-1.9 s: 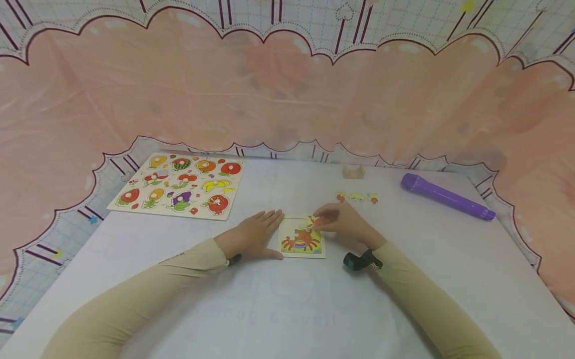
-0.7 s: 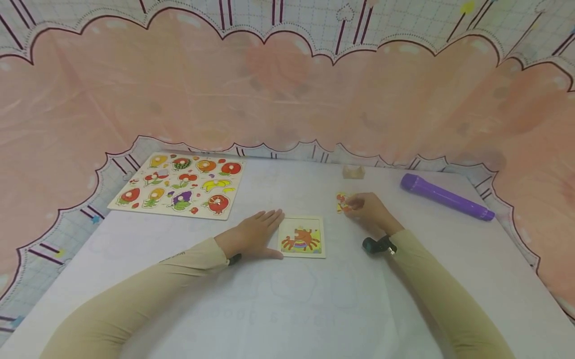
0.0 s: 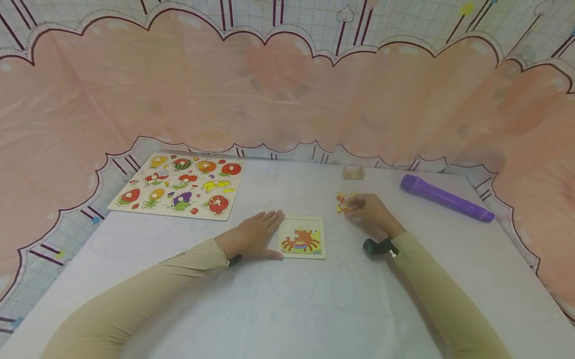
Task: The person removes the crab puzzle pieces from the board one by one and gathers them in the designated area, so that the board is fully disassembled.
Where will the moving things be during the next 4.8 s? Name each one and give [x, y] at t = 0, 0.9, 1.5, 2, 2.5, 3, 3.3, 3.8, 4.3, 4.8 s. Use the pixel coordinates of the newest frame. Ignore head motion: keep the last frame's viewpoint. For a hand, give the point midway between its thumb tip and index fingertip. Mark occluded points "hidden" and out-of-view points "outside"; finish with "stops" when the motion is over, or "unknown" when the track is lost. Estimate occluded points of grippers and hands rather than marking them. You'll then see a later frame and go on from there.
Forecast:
orange crab body puzzle piece: [303, 236] [303, 236] [303, 235] [303, 235] [303, 235] [303, 234] [307, 233] [305, 231] [335, 223] [361, 211]
right hand: [339, 209] [299, 227] [295, 234] [295, 234] [296, 233] [296, 233] [295, 234] [296, 232] [327, 221] [355, 211]

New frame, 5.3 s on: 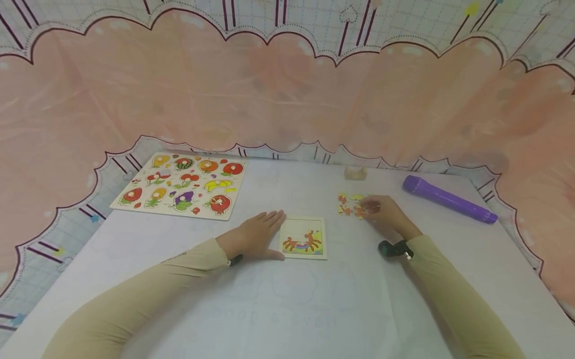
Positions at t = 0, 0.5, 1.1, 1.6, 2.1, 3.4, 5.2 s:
yellow and orange crab side puzzle piece: [316, 236] [316, 236] [316, 236] [316, 236] [316, 236] [314, 234] [377, 212]
right hand: [355, 210] [354, 210] [316, 227] [307, 238] [308, 238] [307, 234] [374, 211]

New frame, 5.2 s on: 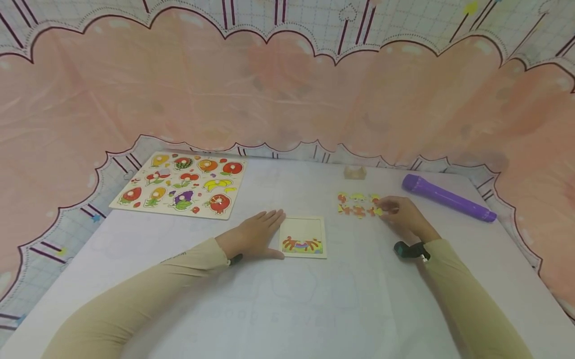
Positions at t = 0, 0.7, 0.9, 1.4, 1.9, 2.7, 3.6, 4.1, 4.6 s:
crab legs corner puzzle piece: [289, 244] [289, 244] [289, 244] [289, 244] [289, 244] [290, 242] [292, 239] [332, 224] [345, 222]
right hand: [373, 210] [341, 209] [323, 215] [291, 237] [286, 243] [286, 242] [285, 242] [325, 227] [341, 224]

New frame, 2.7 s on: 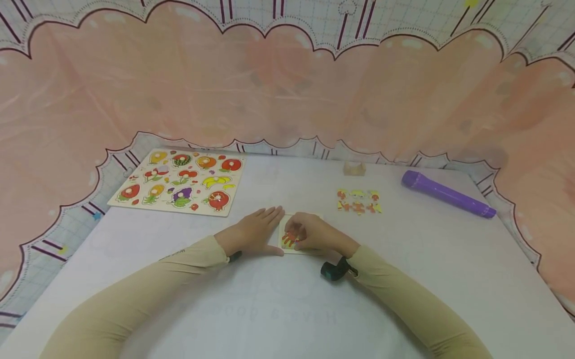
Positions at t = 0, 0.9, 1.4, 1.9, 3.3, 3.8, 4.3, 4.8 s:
crab legs corner puzzle piece: [289, 239] [291, 236] [331, 221] [344, 219] hidden [343, 220] stops
right hand: [285, 239] [284, 239] [325, 223] [341, 221] [305, 236] [294, 242] stops

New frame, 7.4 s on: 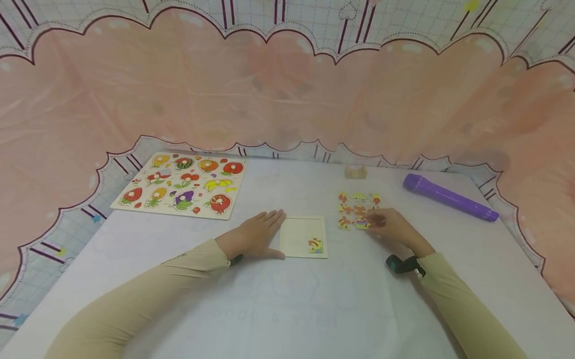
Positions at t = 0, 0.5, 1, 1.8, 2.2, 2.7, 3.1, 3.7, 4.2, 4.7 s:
crab legs corner puzzle piece with blue mark: [316, 245] [316, 245] [316, 245] [316, 245] [315, 245] [313, 244] [311, 244] [310, 244] [317, 240] [364, 229]
right hand: [360, 224] [360, 225] [331, 228] [306, 244] [306, 244] [303, 243] [300, 241] [304, 243] [312, 240] [358, 228]

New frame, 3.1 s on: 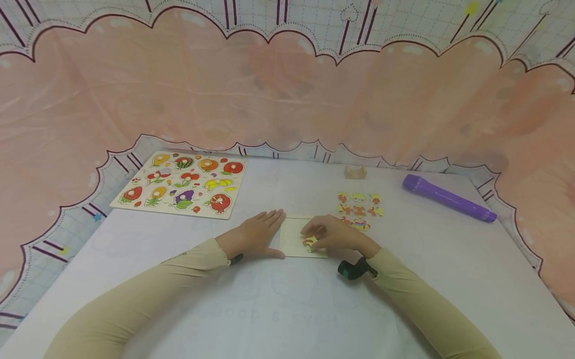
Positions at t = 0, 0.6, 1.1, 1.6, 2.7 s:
crab legs corner puzzle piece with blue mark: [311, 243] [310, 243] [317, 240] [364, 229] [379, 224]
right hand: [300, 241] [304, 243] [312, 240] [358, 228] [376, 225]

